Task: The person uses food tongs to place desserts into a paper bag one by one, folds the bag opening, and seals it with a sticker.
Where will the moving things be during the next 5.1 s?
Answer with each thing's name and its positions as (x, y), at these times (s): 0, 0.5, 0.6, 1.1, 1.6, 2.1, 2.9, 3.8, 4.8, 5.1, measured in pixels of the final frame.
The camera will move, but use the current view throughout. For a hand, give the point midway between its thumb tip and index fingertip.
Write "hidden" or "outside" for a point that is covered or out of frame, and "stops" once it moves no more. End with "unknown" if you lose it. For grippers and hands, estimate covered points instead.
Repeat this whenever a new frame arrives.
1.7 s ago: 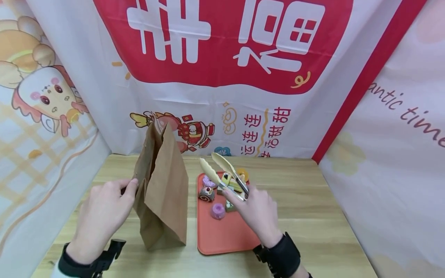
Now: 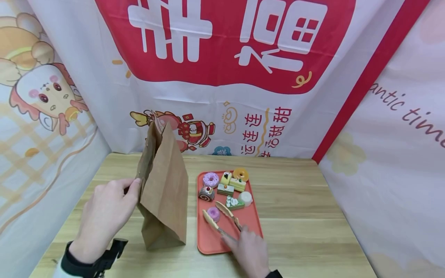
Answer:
cream-tipped metal food tongs: (228, 226) (227, 229) (227, 231) (228, 230) (230, 227) (229, 226) (229, 223) (233, 216) (224, 175) (210, 163)
small round purple dessert: (213, 214) (213, 215) (213, 215) (213, 215) (214, 210) (213, 209) (214, 204) (217, 194) (206, 153) (187, 140)
right hand: (228, 239) (227, 243) (226, 243) (228, 243) (230, 239) (229, 238) (229, 236) (232, 229) (226, 192) (213, 181)

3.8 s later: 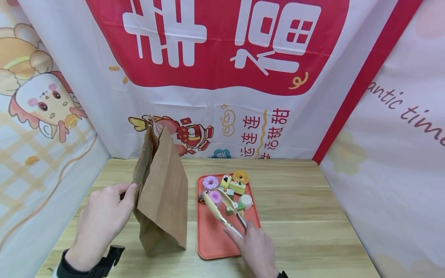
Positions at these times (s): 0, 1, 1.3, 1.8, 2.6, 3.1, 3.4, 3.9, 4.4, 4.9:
cream-tipped metal food tongs: (232, 219) (221, 178) (206, 167) (171, 161) (173, 164) (185, 163) (221, 175) (258, 227) (256, 235) (248, 237)
small round purple dessert: (215, 198) (202, 157) (183, 144) (141, 140) (148, 150) hidden hidden hidden hidden hidden
left hand: (134, 192) (132, 191) (130, 191) (124, 193) (124, 193) (125, 193) (132, 189) (136, 188) (137, 193) (140, 191)
right hand: (231, 232) (224, 196) (210, 185) (176, 175) (179, 181) (190, 179) (220, 191) (258, 239) (255, 248) (249, 250)

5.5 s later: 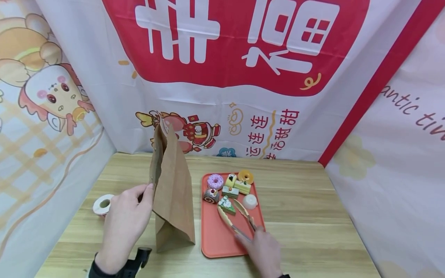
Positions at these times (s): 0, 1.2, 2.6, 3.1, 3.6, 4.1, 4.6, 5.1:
cream-tipped metal food tongs: (241, 225) (241, 225) (249, 218) (248, 209) (236, 183) (227, 171) (214, 155) (179, 158)
green cake wedge with white topping: (227, 205) (229, 207) (237, 197) (234, 186) (218, 161) (206, 149) (191, 129) (151, 133)
left hand: (149, 192) (148, 193) (145, 187) (139, 185) (137, 186) (138, 182) (141, 184) (143, 183)
right hand: (242, 237) (240, 238) (247, 229) (245, 221) (237, 196) (230, 188) (219, 172) (185, 174)

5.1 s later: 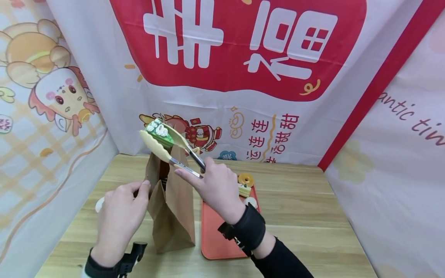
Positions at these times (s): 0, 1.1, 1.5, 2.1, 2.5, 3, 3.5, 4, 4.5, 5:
cream-tipped metal food tongs: (183, 158) (189, 165) (204, 167) (254, 195) (267, 218) (262, 221) (257, 222) (256, 225) (254, 225) (250, 228)
round white dessert: (251, 203) (251, 203) (251, 203) (251, 203) (251, 203) (251, 203) (246, 206) (243, 207) (241, 206) (235, 208)
right hand: (189, 174) (193, 181) (206, 183) (251, 208) (265, 231) (261, 232) (256, 234) (255, 238) (254, 238) (251, 241)

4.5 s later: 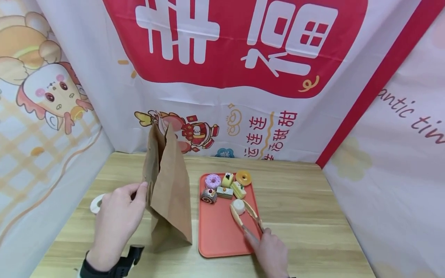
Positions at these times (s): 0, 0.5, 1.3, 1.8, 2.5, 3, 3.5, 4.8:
cream-tipped metal food tongs: (251, 224) (247, 227) (249, 218) (246, 204) (212, 168) (182, 164) (180, 167) (187, 167)
round white dessert: (238, 206) (232, 208) (231, 196) (227, 179) (184, 139) (149, 139) (149, 146) (170, 168)
left hand: (146, 184) (146, 186) (139, 186) (136, 183) (137, 183) (136, 186) (132, 189) (133, 191)
right hand: (251, 237) (248, 240) (247, 231) (244, 216) (215, 184) (189, 181) (187, 183) (193, 182)

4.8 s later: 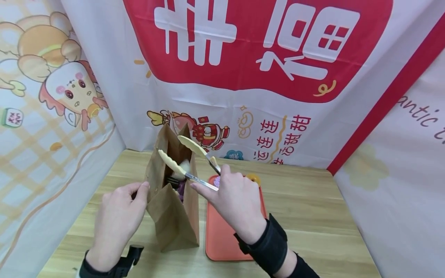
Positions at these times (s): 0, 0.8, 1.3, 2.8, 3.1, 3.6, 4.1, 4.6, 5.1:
cream-tipped metal food tongs: (200, 168) (233, 182) (238, 204) (234, 216) (234, 216) (234, 216) (238, 217) stops
left hand: (146, 190) (150, 185) (151, 184) (154, 187) (156, 187) stops
right hand: (205, 184) (235, 195) (235, 209) (232, 227) (232, 227) (233, 229) (237, 229) stops

